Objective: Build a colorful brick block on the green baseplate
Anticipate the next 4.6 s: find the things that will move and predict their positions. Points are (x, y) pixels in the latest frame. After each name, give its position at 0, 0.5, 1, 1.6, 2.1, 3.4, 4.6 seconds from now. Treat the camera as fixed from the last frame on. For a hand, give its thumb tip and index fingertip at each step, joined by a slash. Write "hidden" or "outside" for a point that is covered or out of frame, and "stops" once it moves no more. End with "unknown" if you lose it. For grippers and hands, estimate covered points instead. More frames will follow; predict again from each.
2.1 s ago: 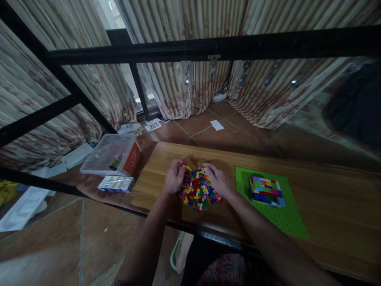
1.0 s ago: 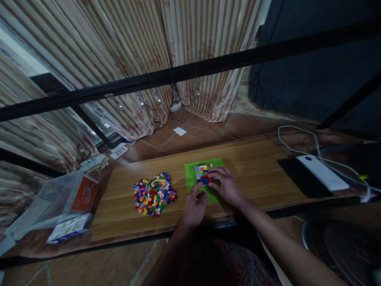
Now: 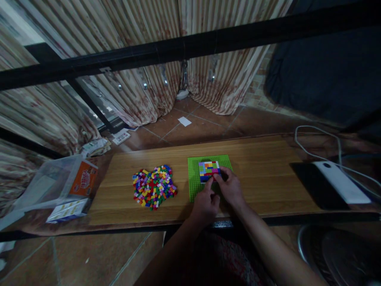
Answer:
purple brick: hidden hidden hidden (173, 189) (174, 192) (210, 175) (210, 176)
left hand: (218, 198)/(213, 178) (215, 201)/(212, 183) (155, 218)/(157, 212) (158, 214)/(159, 206) (159, 216)/(160, 206) (209, 193)/(209, 178) (214, 194)/(212, 179)
right hand: (215, 174)/(217, 168) (214, 174)/(216, 169) (223, 179)/(225, 173) (175, 192)/(174, 190) (176, 192)/(176, 192) (212, 176)/(210, 175) (212, 178)/(210, 177)

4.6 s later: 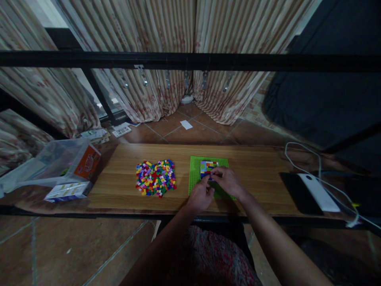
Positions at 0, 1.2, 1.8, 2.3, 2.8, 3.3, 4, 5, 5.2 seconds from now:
left hand: (213, 190)/(212, 176) (212, 190)/(214, 177) (213, 190)/(212, 174) (212, 193)/(212, 176) (168, 198)/(169, 192) (144, 177)/(145, 173) (148, 170)/(150, 173) (148, 172)/(151, 172) (152, 170)/(154, 167)
right hand: (213, 175)/(210, 174) (214, 175)/(210, 173) (213, 172)/(217, 167) (213, 172)/(218, 168) (221, 175)/(221, 172) (229, 181)/(229, 177) (229, 180)/(225, 178) stops

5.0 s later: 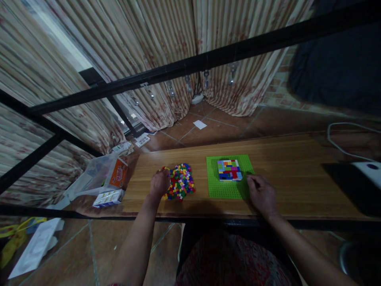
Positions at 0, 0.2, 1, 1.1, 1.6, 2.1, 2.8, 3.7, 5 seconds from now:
left hand: (168, 177)/(170, 177) (170, 175)/(172, 171) (228, 174)/(231, 174) (228, 174)/(232, 174) (227, 174)/(229, 172) (227, 173)/(227, 176) (228, 172)/(226, 174) (205, 196)/(208, 204) (173, 201)/(171, 194)

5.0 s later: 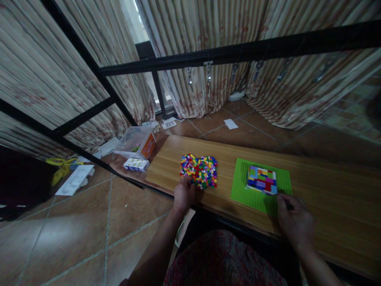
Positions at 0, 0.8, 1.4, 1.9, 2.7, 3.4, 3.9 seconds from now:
left hand: (192, 186)/(191, 179) (179, 165)/(180, 162) (195, 171)/(202, 163) (204, 164)/(208, 163) (210, 158)/(212, 158) (214, 159)/(214, 159) (235, 172)/(239, 172)

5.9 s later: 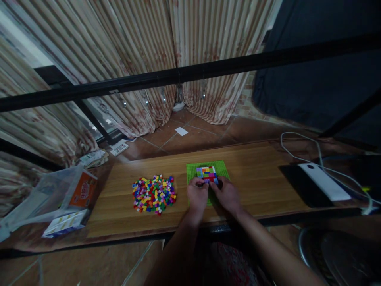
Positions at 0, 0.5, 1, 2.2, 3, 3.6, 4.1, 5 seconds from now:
small pale green brick: hidden hidden hidden hidden hidden hidden (200, 199) (200, 178)
left hand: (206, 184)/(205, 182) (197, 191)/(199, 190) (153, 230)/(154, 226) (159, 204)/(157, 199) (155, 197)/(157, 199) (189, 219)/(188, 224) (187, 216)/(187, 221) (182, 214)/(183, 216)
right hand: (211, 181)/(215, 178) (215, 178)/(214, 182) (223, 183)/(223, 181) (222, 185)/(222, 183) (223, 184)/(222, 181) (187, 215)/(187, 220) (199, 202)/(200, 201) (200, 176)/(202, 179)

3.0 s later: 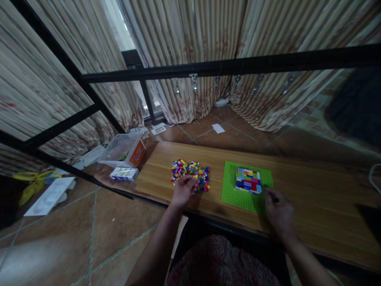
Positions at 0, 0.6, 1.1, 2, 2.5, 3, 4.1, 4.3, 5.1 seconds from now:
small yellow brick: hidden (223, 206) (220, 205) (214, 200) (214, 200) (226, 197) (246, 182) (246, 181) (250, 176)
small pale green brick: hidden hidden (241, 196) (241, 177) (243, 178) (251, 178) hidden hidden hidden
left hand: (196, 178)/(195, 181) (227, 209)/(223, 213) (223, 206)/(221, 211) (215, 203)/(215, 205) (216, 203)/(215, 205) (227, 198)/(226, 199) (232, 205)/(228, 208) stops
right hand: (267, 192)/(265, 190) (227, 205)/(224, 209) (240, 198)/(238, 198) (242, 176)/(242, 179) (245, 174)/(245, 179) (265, 185)/(260, 186) (248, 182)/(245, 182) (248, 183)/(246, 184) (252, 177)/(257, 171)

